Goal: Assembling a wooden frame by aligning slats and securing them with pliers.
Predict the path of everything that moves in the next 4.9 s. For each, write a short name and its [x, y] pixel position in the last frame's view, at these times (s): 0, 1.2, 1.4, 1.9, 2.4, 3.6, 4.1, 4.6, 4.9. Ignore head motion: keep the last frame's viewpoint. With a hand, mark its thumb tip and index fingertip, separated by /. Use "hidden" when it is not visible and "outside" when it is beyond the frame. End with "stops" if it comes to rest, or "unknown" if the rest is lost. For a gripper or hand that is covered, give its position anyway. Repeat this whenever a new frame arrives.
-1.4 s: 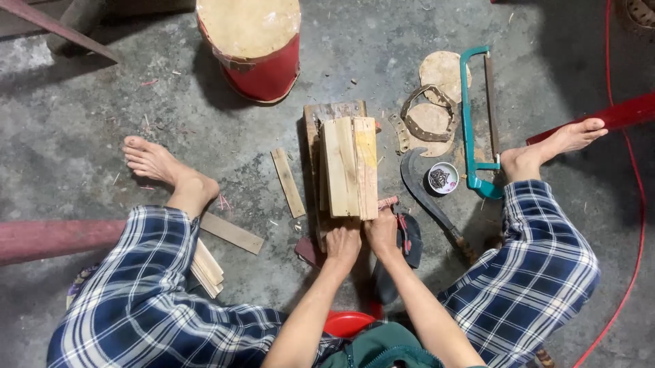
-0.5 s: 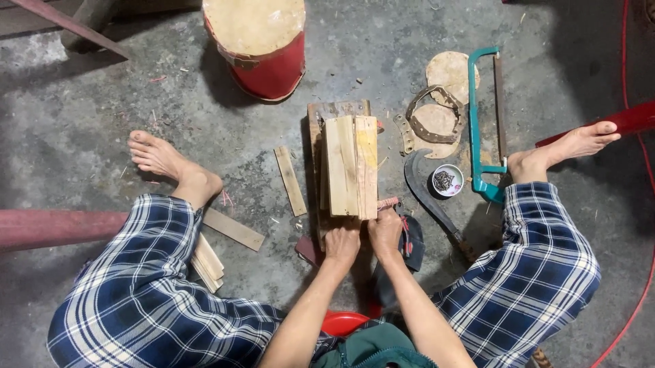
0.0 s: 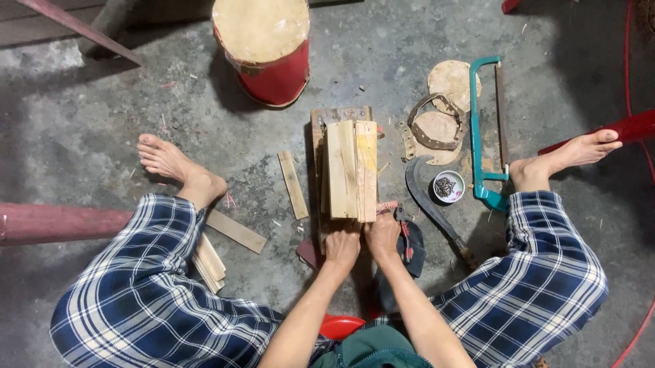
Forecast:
wooden slat frame with hoops: [351, 171] [339, 182] [339, 183] [338, 181] [336, 178] [338, 178] [338, 175] stops
red-handled pliers: [404, 233] [404, 233] [404, 233] [404, 233] [404, 233] [404, 233] [390, 232] [394, 240] [372, 238]
left hand: [353, 238]/[350, 245] [355, 226]/[350, 221] [353, 228]/[348, 220] [353, 225]/[349, 223] [352, 222]/[347, 225] [354, 223]/[349, 222] [350, 221]/[349, 220] stops
right hand: [371, 219]/[374, 222] [363, 227]/[365, 227] [363, 228]/[365, 227] [365, 224]/[367, 225] [367, 226]/[366, 230] [367, 225]/[364, 224] [377, 252]/[402, 240] [380, 263]/[396, 251] [372, 261]/[382, 241]

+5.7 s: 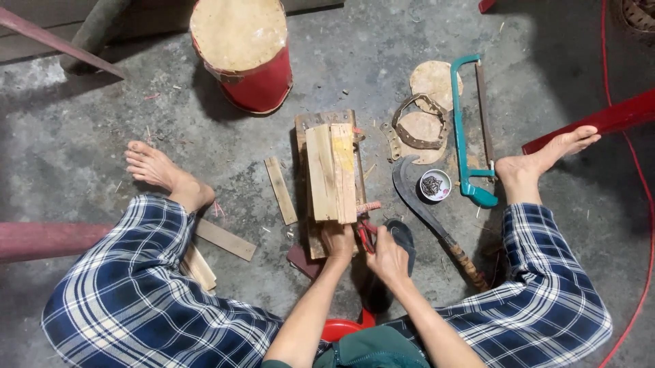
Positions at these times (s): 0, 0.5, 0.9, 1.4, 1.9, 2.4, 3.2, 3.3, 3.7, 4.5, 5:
wooden slat frame with hoops: [332, 173] [333, 170] [333, 170] [336, 169] [338, 170] [341, 170] stops
left hand: [347, 220]/[344, 218] [346, 218]/[345, 219] [348, 217]/[345, 218] [346, 225]/[344, 229] [329, 227]/[301, 203] [332, 219]/[320, 203] [334, 217]/[324, 205] [334, 215]/[326, 205] [331, 213]/[325, 203] [331, 210]/[326, 202] [317, 206]/[324, 201]

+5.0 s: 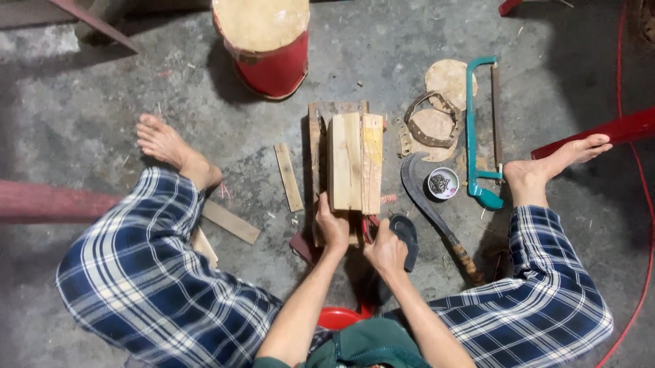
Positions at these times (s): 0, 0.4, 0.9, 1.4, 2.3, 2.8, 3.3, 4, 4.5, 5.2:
wooden slat frame with hoops: [356, 163] [358, 161] [359, 160] [357, 163] [358, 162] [356, 159] [355, 146] [341, 140] [384, 131] [370, 134]
red-handled pliers: [369, 225] [370, 224] [374, 221] [368, 226] [372, 225] [394, 233] [399, 224] [405, 230] [422, 238] [422, 238]
left hand: [327, 196]/[333, 192] [325, 194]/[330, 189] [328, 193]/[332, 188] [337, 204]/[330, 194] [330, 197]/[329, 189] [338, 202]/[332, 187] [343, 191]/[321, 179] [339, 187]/[340, 181] [368, 185]/[359, 172] [354, 194]/[337, 168]
right hand: [368, 236]/[380, 231] [367, 236]/[381, 230] [369, 230]/[384, 226] [365, 238]/[380, 233] [371, 234]/[383, 227] [396, 263]/[409, 255] [397, 245]/[406, 241] [402, 227]/[414, 212] [393, 165]/[389, 159] [403, 159]/[387, 162]

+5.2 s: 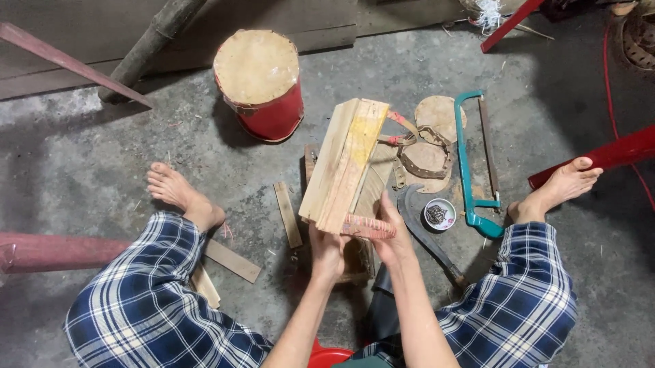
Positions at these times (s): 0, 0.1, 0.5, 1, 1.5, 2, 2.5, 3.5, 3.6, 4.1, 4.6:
wooden slat frame with hoops: [353, 169] [352, 167] [368, 176] [376, 181] [377, 176] [375, 177] [381, 191] [364, 211] [360, 206] [312, 182] [309, 176]
left hand: [341, 226]/[325, 202] [340, 225]/[326, 204] [337, 228]/[335, 213] [337, 239]/[335, 215] [347, 224]/[340, 212] [353, 216]/[340, 207] [344, 236]/[346, 233] [334, 257]/[323, 230] [330, 250]/[319, 227] [316, 223]/[312, 228] [318, 220]/[311, 217]
right hand: [384, 191]/[373, 194] [382, 191]/[372, 196] [428, 168]/[431, 158] [430, 169]/[435, 154] [424, 170]/[422, 161] [422, 174]/[420, 165] [422, 179]/[422, 171] [400, 183]/[406, 173] [395, 180]/[407, 162] [377, 216]/[375, 207] [338, 232]/[347, 212]

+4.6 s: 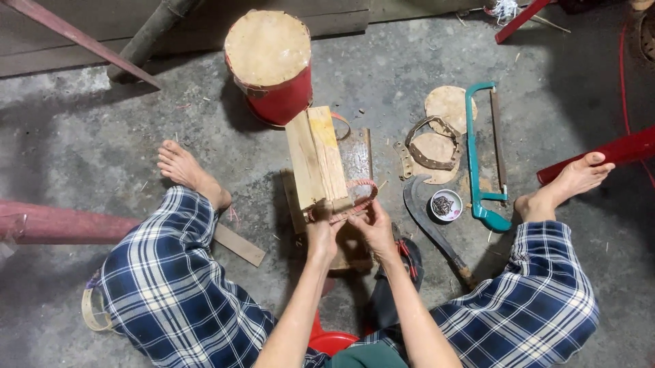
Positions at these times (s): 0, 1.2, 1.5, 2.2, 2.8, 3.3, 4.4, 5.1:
wooden slat frame with hoops: [322, 164] [339, 177] [331, 172] [358, 164] [347, 165] stops
red-handled pliers: [406, 256] [399, 243] [397, 241] [386, 233] [362, 223] [354, 221] [353, 223] [393, 236]
left hand: [330, 207]/[322, 204] [329, 211]/[315, 194] [333, 231]/[333, 222] [345, 202]/[334, 186] [333, 217]/[316, 200] [333, 214]/[317, 200] [334, 215]/[318, 198] [332, 207]/[326, 198]
right hand: [350, 219]/[359, 200] [392, 262]/[416, 255] [391, 261]/[411, 256] [382, 258]/[396, 243] [363, 248]/[375, 234] [353, 236]/[371, 226] [360, 246]/[372, 235] [386, 248]/[416, 230]

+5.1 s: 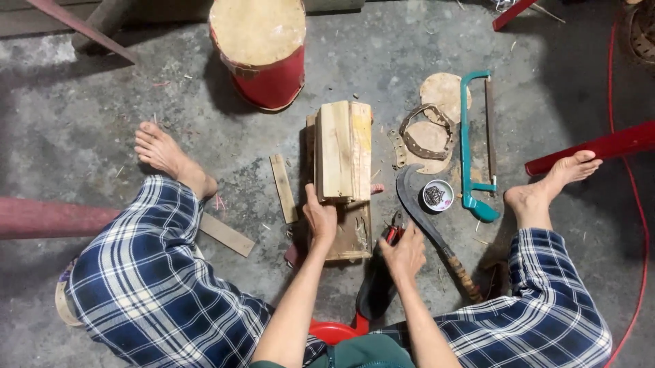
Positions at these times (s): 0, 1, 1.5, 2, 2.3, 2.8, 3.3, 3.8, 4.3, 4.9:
wooden slat frame with hoops: [345, 151] [341, 160] [362, 158] [370, 132] [358, 137] [357, 148] [329, 135] [346, 171] [342, 175] [355, 185]
red-handled pliers: [394, 231] [416, 245] stops
left hand: [327, 198]/[321, 189] [336, 197]/[314, 179] [367, 213]/[342, 179] [369, 187]/[348, 169] [350, 189]/[332, 172] [343, 178]/[342, 166] [314, 170]/[337, 167] [305, 188]/[304, 159] [295, 191]/[293, 163] [305, 180]/[300, 149]
right hand: [381, 240]/[411, 222] [365, 208]/[365, 197] [379, 205]/[378, 196] [387, 188]/[387, 177] [382, 198]/[390, 175] [375, 196]/[381, 179] [366, 206]/[371, 172] [443, 162]/[418, 154] [412, 174]/[410, 163] [398, 204]/[399, 181]

